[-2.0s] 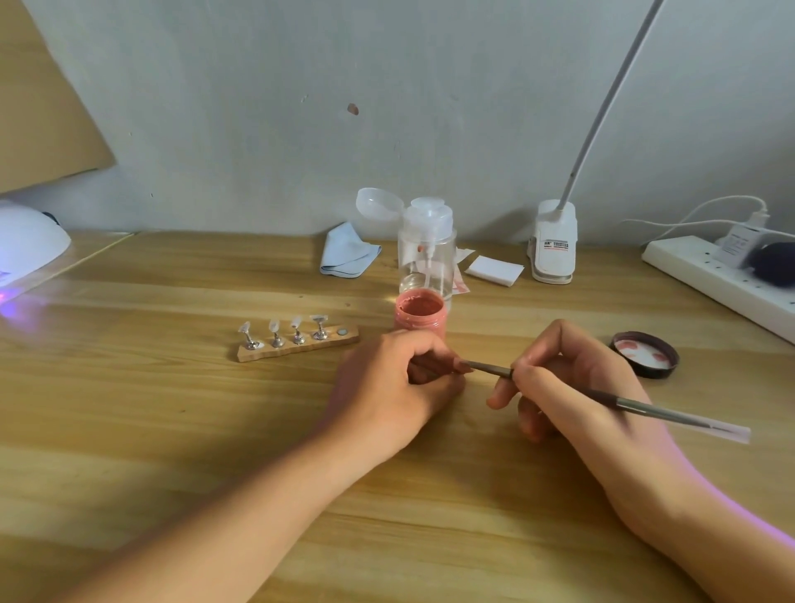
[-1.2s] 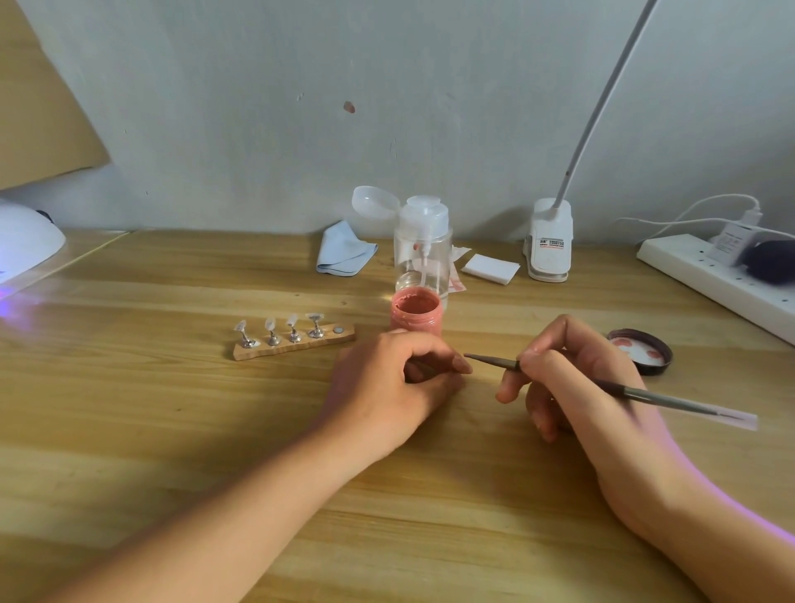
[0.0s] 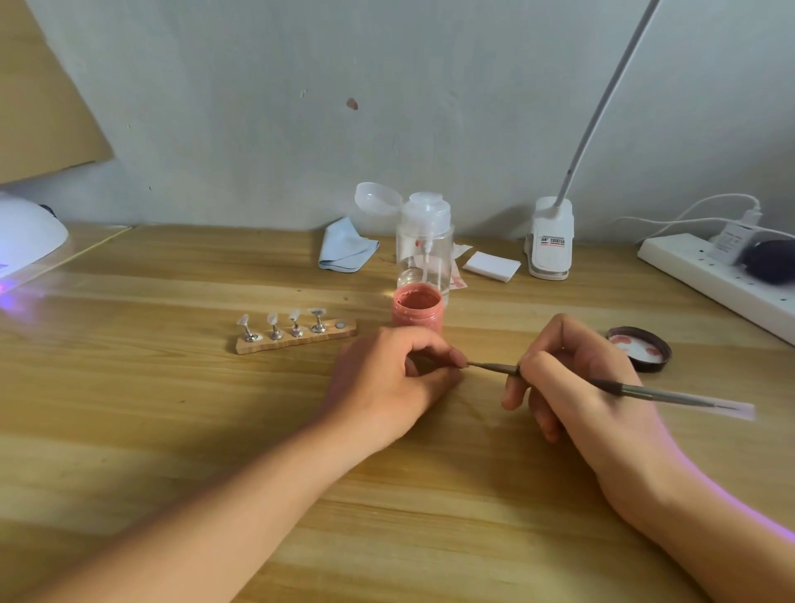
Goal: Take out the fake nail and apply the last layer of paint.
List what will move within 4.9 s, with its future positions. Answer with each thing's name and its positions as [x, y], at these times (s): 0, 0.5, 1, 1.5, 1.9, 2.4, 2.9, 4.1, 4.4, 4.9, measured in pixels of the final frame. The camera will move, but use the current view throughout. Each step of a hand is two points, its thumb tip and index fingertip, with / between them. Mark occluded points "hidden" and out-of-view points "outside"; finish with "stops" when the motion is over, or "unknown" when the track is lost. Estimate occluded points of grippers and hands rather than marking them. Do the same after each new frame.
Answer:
thin nail art brush: [611, 387] [618, 384] [608, 387] [609, 387] [606, 388] [606, 391] [609, 388] [625, 379] [614, 383] [619, 385]
pink fake nail on metal peg: [457, 361] [458, 362] [455, 365] [455, 364] [455, 365] [455, 366] [456, 364] [466, 369] stops
right hand: [510, 363]/[525, 377] [530, 362]/[531, 365] [522, 368]/[521, 371] [520, 369]/[522, 373] [519, 368]/[520, 374] [519, 370]/[518, 374] [523, 372]/[527, 378] [540, 358]/[541, 370] [525, 370]/[523, 374] [525, 366]/[528, 373]

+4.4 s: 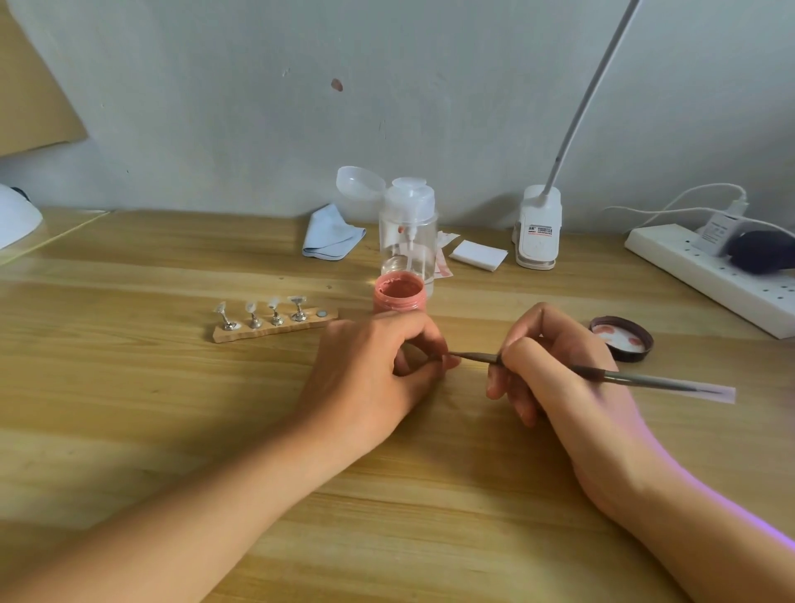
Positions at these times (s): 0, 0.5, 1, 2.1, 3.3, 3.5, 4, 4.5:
thin nail art brush: [593, 373] [597, 375] [592, 378] [547, 293] [591, 367] [596, 366] [586, 370] [593, 371]
right hand: [503, 359]/[502, 364] [504, 356]/[507, 362] [501, 359]/[499, 364] [501, 273]/[482, 277] [502, 356]/[507, 357] [506, 351]/[510, 354] [500, 357]/[504, 360] [502, 356]/[505, 361]

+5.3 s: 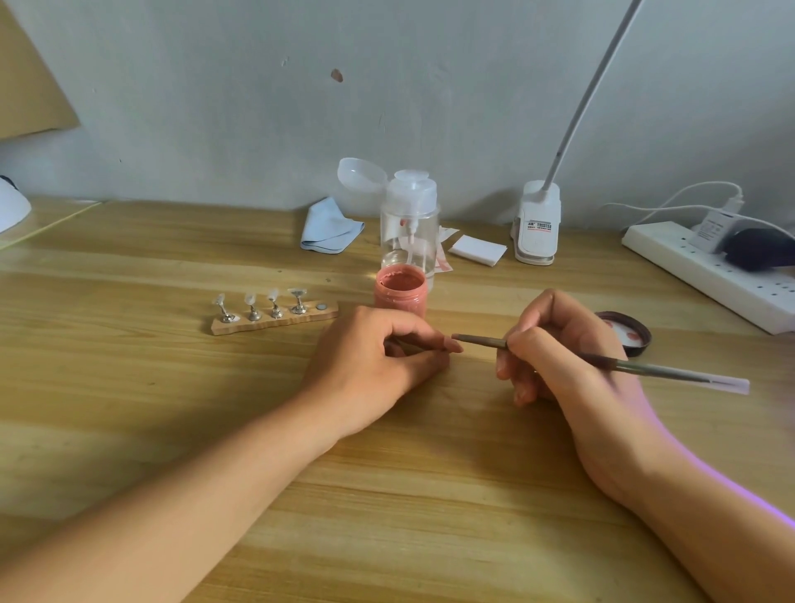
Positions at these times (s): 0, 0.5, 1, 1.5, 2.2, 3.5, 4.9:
left hand: [452, 357]/[459, 343] [447, 356]/[455, 349] [451, 355]/[451, 353] [457, 352]/[452, 352] [452, 359]/[453, 352] [444, 359]/[448, 357] [447, 359]/[450, 359]
right hand: [512, 344]/[517, 347] [511, 329]/[531, 342] [501, 337]/[525, 346] [495, 337]/[518, 342] [512, 335]/[528, 345] [506, 331]/[525, 341] [505, 338]/[520, 350]

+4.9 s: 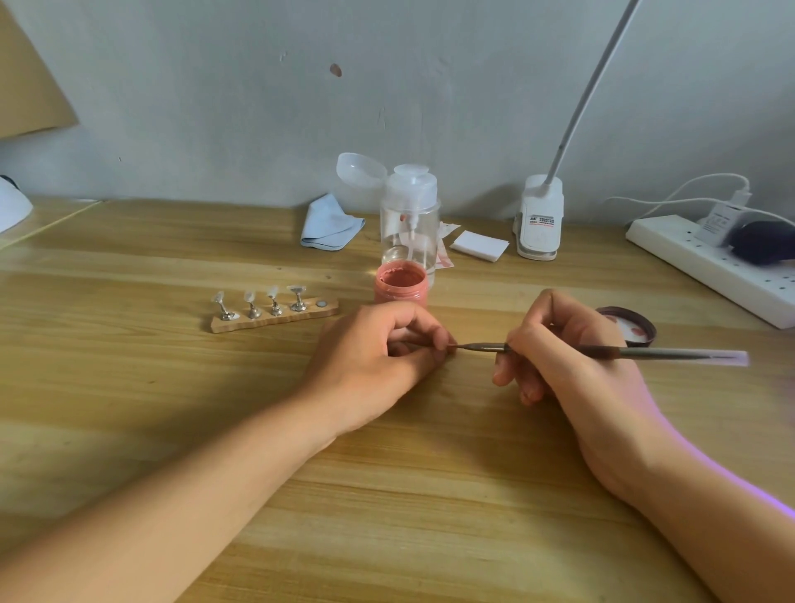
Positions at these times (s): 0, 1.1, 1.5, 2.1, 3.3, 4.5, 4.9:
thin nail art brush: [599, 352] [650, 346] [631, 344] [613, 347] [603, 348] [469, 219] [489, 215]
pink fake nail on metal peg: [447, 347] [456, 328] [305, 205] [324, 288] stops
clear fake nail on metal peg: [298, 298] [298, 298] [298, 298] hidden [297, 298] [435, 352] [422, 345]
left hand: [448, 356]/[450, 355] [450, 344]/[462, 333] [311, 220]/[311, 208] [333, 293]/[325, 289] [317, 303]/[292, 296] [448, 365]/[443, 353] [432, 356]/[440, 332]
right hand: [507, 334]/[522, 346] [565, 311]/[579, 340] [547, 312]/[562, 345] [533, 320]/[543, 343] [519, 315]/[534, 335] [426, 241]/[433, 245] [450, 231]/[456, 232]

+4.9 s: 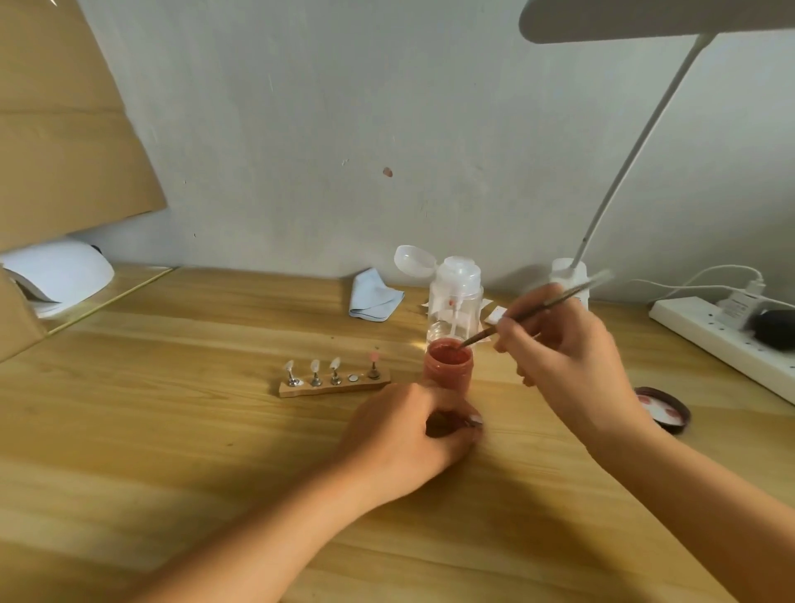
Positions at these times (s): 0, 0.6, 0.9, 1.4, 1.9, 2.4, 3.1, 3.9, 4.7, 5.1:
thin nail art brush: [534, 310] [622, 438] [606, 444] [638, 431] [617, 440] [606, 425] [583, 421] [582, 426] [612, 419] [615, 448]
pink gel polish jar: [448, 366] [448, 366] [448, 366] [448, 366] [469, 374] [506, 390] [509, 393] [513, 395] [498, 385] [498, 385]
clear fake nail on metal peg: [475, 421] [480, 415] [480, 418] [480, 408] [483, 407] [509, 435] [504, 438] [506, 439] [492, 418] [483, 416]
left hand: [482, 431]/[488, 408] [477, 426]/[485, 429] [477, 424]/[484, 424] [469, 417]/[483, 415] [474, 416]/[490, 410] [496, 444]/[510, 438] [492, 445]/[502, 437] [496, 441]/[509, 440] [477, 425]/[491, 426] [474, 426]/[487, 424]
right hand: [499, 321]/[505, 322] [533, 416]/[542, 422] [521, 423]/[531, 428] [556, 392]/[559, 395] [543, 387]/[552, 385] [550, 404]/[565, 412] [534, 395]/[551, 410] [534, 401]/[551, 416] [565, 385]/[567, 401] [545, 428]/[541, 426]

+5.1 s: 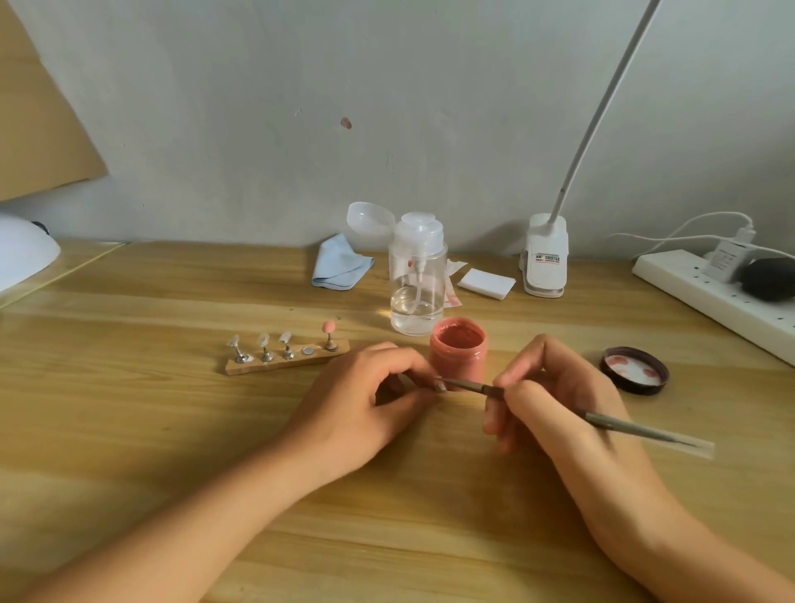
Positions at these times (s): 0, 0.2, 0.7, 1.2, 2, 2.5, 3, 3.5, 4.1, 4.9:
thin nail art brush: [579, 414] [577, 411] [580, 412] [551, 372] [599, 388] [588, 412] [588, 412] [583, 413] [588, 418] [595, 420]
right hand: [504, 395]/[501, 393] [501, 392]/[503, 396] [513, 389]/[507, 394] [518, 357]/[502, 346] [546, 369]/[513, 353] [482, 388]/[508, 399] [484, 387]/[506, 399] [479, 389]/[503, 399] [477, 395]/[500, 398] [492, 400]/[499, 397]

